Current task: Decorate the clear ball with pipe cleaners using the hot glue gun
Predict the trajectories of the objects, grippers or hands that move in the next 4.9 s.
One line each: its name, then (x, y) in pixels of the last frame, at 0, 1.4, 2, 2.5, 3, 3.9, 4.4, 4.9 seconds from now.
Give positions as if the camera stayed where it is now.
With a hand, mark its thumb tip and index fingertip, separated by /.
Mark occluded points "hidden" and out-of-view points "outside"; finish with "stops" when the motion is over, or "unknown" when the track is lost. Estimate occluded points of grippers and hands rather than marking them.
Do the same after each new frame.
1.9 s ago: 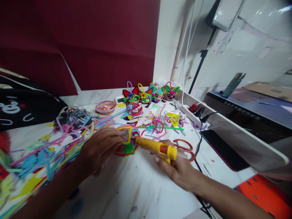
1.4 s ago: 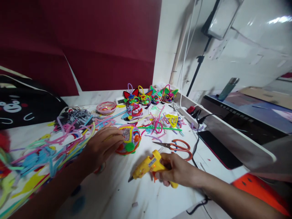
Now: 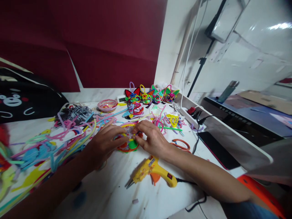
left hand: (121, 141)/(129, 141) (116, 138)/(126, 136) (119, 139)/(127, 138) (119, 139)/(127, 139) (123, 138)/(127, 140) (129, 139)/(127, 141) (127, 138)/(125, 142) (127, 142)/(126, 144)

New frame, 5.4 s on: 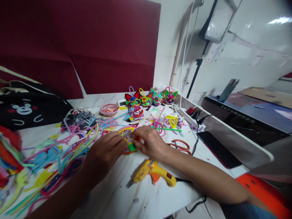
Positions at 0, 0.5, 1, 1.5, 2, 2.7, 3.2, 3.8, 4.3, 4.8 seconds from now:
yellow hot glue gun: (150, 168) (150, 168) (150, 168) (150, 168) (150, 168) (149, 167) (157, 160) (151, 124) (141, 122) (139, 121)
left hand: (126, 146)/(127, 147) (123, 152)/(128, 147) (121, 154)/(128, 150) (122, 153)/(128, 148) (121, 153)/(128, 149) (121, 153)/(127, 148) (122, 154)/(127, 149) stops
right hand: (135, 141)/(132, 142) (134, 140)/(132, 141) (134, 142)/(131, 141) (135, 139)/(131, 138) (135, 139)/(132, 136) (163, 179)/(160, 171) (171, 173)/(169, 165) (149, 138)/(154, 131) (143, 136)/(144, 126) (139, 134)/(142, 125)

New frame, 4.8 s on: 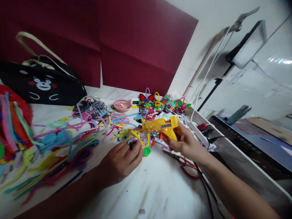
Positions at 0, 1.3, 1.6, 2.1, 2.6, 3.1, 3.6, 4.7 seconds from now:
yellow hot glue gun: (164, 126) (165, 129) (162, 129) (165, 131) (165, 134) (165, 134) (165, 134) (162, 132)
right hand: (162, 139)/(165, 130) (163, 142)/(167, 135) (160, 142)/(163, 133) (162, 144)/(165, 136) (164, 148)/(166, 140) (165, 148)/(166, 140) (164, 148)/(165, 141) (161, 143)/(164, 136)

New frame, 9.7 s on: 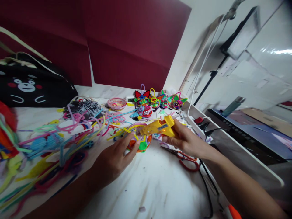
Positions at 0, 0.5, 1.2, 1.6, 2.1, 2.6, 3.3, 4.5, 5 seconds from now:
yellow hot glue gun: (161, 127) (180, 142) (165, 166) (160, 167) stops
left hand: (128, 151)/(138, 144) (128, 150)/(138, 144) (129, 151)/(138, 144) (130, 151)/(137, 144) (129, 149)/(136, 144) (127, 148)/(136, 144) (126, 149)/(137, 143) (131, 130)/(132, 125) (135, 131)/(138, 123)
right hand: (162, 138)/(161, 128) (179, 153)/(179, 148) (167, 178)/(168, 171) (165, 159)/(161, 151) (143, 142)/(134, 138) (141, 144)/(134, 139) (144, 145)/(136, 138) (145, 145)/(137, 138) (148, 144)/(139, 137)

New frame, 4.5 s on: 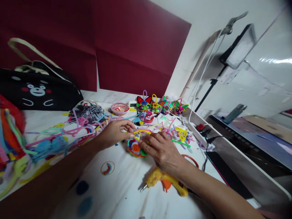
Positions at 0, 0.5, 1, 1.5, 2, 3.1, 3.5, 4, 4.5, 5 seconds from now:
yellow hot glue gun: (161, 176) (161, 176) (161, 176) (161, 176) (161, 176) (160, 174) (163, 176) (173, 185) (163, 184) (158, 180)
clear ball decorated with pipe cleaners: (139, 144) (139, 143) (142, 144) (142, 143) (145, 143) (146, 143) (146, 143) (147, 141) stops
left hand: (134, 135)/(134, 130) (137, 136)/(140, 128) (139, 138)/(139, 130) (139, 138)/(140, 130) (140, 138)/(145, 130) (141, 139)/(145, 132) (143, 139)/(146, 131) (146, 138)/(148, 129) stops
right hand: (147, 151)/(139, 143) (149, 150)/(141, 143) (155, 149)/(145, 143) (156, 150)/(147, 144) (166, 149)/(155, 143) (171, 182)/(173, 181) (172, 185)/(174, 185) (171, 195)/(176, 186) (168, 196)/(163, 178) (163, 189)/(160, 172)

